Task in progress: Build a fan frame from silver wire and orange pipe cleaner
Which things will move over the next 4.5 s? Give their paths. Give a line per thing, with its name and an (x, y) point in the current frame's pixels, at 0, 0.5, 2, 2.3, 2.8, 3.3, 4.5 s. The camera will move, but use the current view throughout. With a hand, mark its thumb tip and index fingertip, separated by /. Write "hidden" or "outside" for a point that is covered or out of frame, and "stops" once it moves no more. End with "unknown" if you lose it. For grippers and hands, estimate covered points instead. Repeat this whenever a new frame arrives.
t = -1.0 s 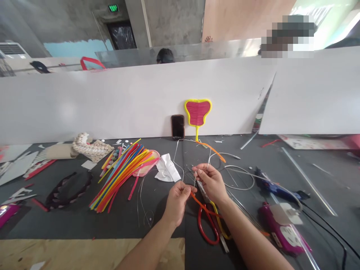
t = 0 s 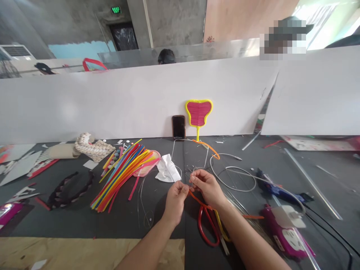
right hand: (192, 177)/(192, 177) (198, 170)/(195, 171) (208, 165)/(204, 163) (206, 167)/(206, 168) (198, 173)/(197, 167) (198, 172)/(197, 172) (203, 168)/(201, 169)

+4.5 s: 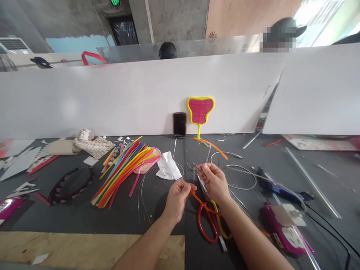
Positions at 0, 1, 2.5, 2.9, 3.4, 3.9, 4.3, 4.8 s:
silver wire fan frame with orange pipe cleaners: (192, 162) (194, 164) (185, 162) (182, 159) (186, 161) (184, 166) (182, 166) (185, 166)
left hand: (191, 184)/(189, 189) (194, 185)/(190, 191) (184, 179)/(183, 186) (180, 175)/(182, 173) (181, 176)/(182, 175) (171, 169)/(174, 176) (160, 167)/(156, 162) (190, 172)/(194, 174)
right hand: (204, 165)/(202, 167) (198, 170)/(197, 172) (187, 182)/(188, 187) (188, 182)/(191, 187) (184, 184)/(188, 191) (181, 190)/(184, 196) (182, 190)/(185, 195) (185, 191)/(186, 196)

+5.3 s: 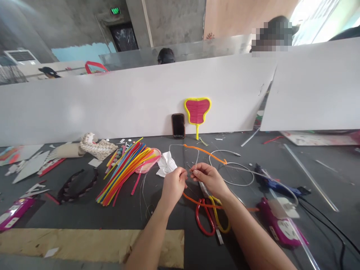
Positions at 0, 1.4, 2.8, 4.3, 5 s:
silver wire fan frame with orange pipe cleaners: (184, 167) (185, 166) (186, 167) (186, 169) (192, 173)
left hand: (185, 173)/(189, 176) (189, 179)/(189, 179) (191, 180)/(190, 182) (175, 169)/(178, 168) (177, 171)/(178, 173)
right hand: (194, 171)/(192, 170) (197, 167)/(197, 167) (201, 164)/(198, 164) (197, 168)/(198, 173) (188, 180)/(184, 183)

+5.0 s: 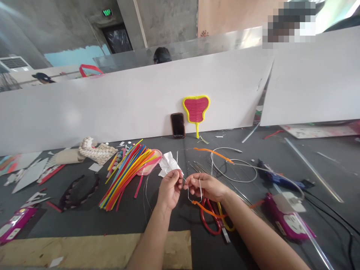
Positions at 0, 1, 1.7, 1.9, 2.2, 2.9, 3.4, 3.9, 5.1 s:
silver wire fan frame with orange pipe cleaners: (195, 173) (197, 173) (196, 173) (195, 174) (195, 173) (190, 176) (185, 189) (194, 195) (195, 195)
left hand: (179, 171)/(181, 173) (181, 172)/(181, 174) (178, 170)/(181, 170) (178, 171)/(181, 172) (179, 173)/(179, 173) (177, 174)/(177, 176) (170, 167)/(173, 165) (184, 169)/(186, 167) (185, 171)/(189, 173)
right hand: (192, 180)/(187, 183) (190, 183)/(190, 186) (190, 182)/(191, 185) (190, 183)/(191, 185) (191, 182)/(191, 185) (204, 164)/(202, 165) (198, 171)/(196, 175) (196, 172)/(192, 170) (198, 173)/(196, 166)

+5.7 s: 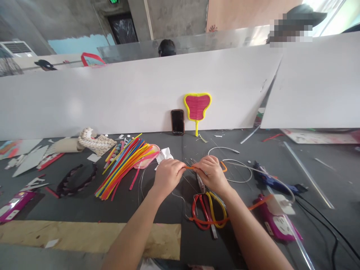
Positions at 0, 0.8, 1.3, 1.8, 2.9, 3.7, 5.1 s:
silver wire fan frame with orange pipe cleaners: (188, 191) (190, 192) (191, 192) (192, 192) (186, 188) (183, 202) (187, 190)
left hand: (186, 169)/(188, 168) (185, 169)/(190, 169) (186, 169)/(190, 171) (186, 168)/(190, 171) (177, 172)/(183, 171) (179, 177)/(180, 177) (173, 170)/(175, 171)
right hand: (195, 167)/(192, 168) (193, 169)/(189, 169) (195, 167)/(192, 170) (196, 166)/(193, 169) (196, 164)/(194, 166) (186, 176)/(182, 176) (197, 166)/(194, 167)

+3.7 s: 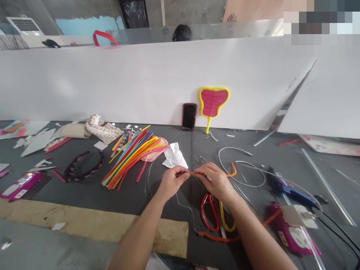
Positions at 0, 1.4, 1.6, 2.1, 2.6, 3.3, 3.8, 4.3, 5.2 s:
silver wire fan frame with orange pipe cleaners: (193, 200) (199, 189) (198, 189) (205, 196) (205, 198) (204, 196) (204, 192) (204, 198) (186, 162)
left hand: (190, 174)/(190, 174) (185, 166)/(186, 168) (186, 166)/(186, 169) (190, 170)/(190, 173) (190, 171)/(188, 177) (190, 172)/(187, 175) (193, 173)/(193, 174) (190, 170)/(190, 176) (172, 160)/(173, 162)
right hand: (198, 174)/(194, 173) (210, 164)/(206, 166) (208, 165)/(204, 166) (204, 169)/(200, 171) (202, 171)/(197, 174) (201, 171)/(196, 174) (205, 168)/(200, 168) (202, 172)/(197, 173) (209, 163)/(206, 163)

